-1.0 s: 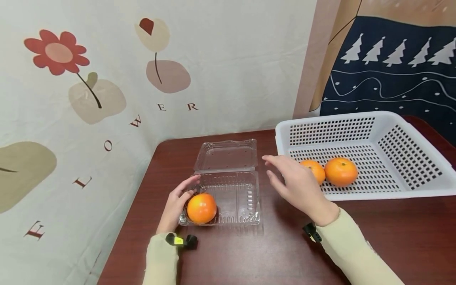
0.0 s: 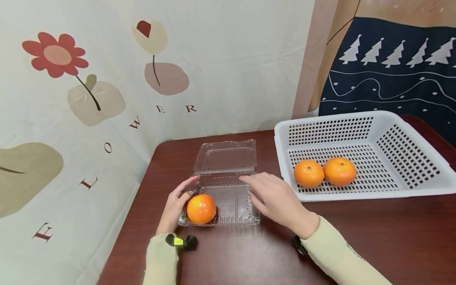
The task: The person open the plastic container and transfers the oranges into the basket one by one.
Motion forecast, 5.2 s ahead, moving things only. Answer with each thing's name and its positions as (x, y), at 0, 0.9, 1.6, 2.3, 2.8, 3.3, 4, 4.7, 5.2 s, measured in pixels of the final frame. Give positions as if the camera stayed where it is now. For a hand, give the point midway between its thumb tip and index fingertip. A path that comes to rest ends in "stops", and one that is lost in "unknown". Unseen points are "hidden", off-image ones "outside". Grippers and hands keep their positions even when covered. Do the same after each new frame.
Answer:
right hand: (239, 185) (228, 198) (219, 202) (208, 201) (199, 208) (195, 210) (197, 210) (196, 213) (194, 214)

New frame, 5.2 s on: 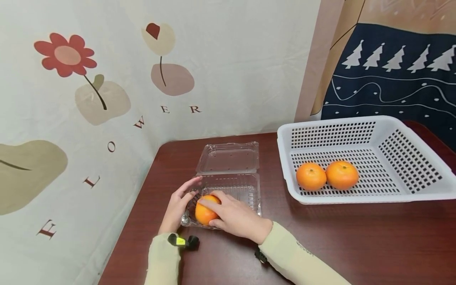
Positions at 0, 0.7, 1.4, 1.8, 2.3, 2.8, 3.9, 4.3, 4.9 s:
orange: (209, 210) (213, 208) (217, 207) (219, 206) (221, 204) (223, 199) (228, 187) (234, 183) (247, 180)
right hand: (197, 214) (199, 213) (203, 213) (205, 212) (208, 211) (209, 205) (215, 191) (220, 186) (234, 183)

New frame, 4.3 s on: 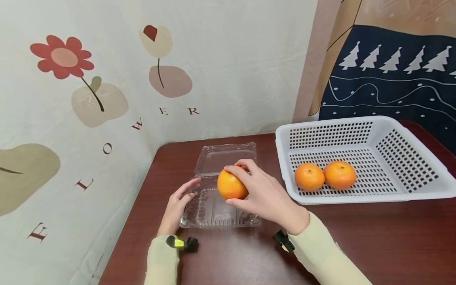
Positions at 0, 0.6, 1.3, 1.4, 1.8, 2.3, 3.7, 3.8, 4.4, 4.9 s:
orange: (233, 184) (246, 181) (264, 178) (266, 177) (275, 174) (283, 164) (306, 148) (308, 145) (321, 141) (327, 142)
right hand: (219, 187) (233, 184) (251, 181) (253, 180) (262, 177) (271, 167) (296, 148) (298, 145) (309, 142) (316, 141)

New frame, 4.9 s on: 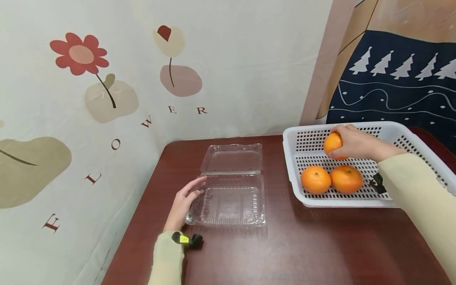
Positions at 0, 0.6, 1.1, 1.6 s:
orange: (336, 146) (340, 152) (346, 156) (345, 156)
right hand: (324, 144) (328, 149) (334, 155) (333, 155)

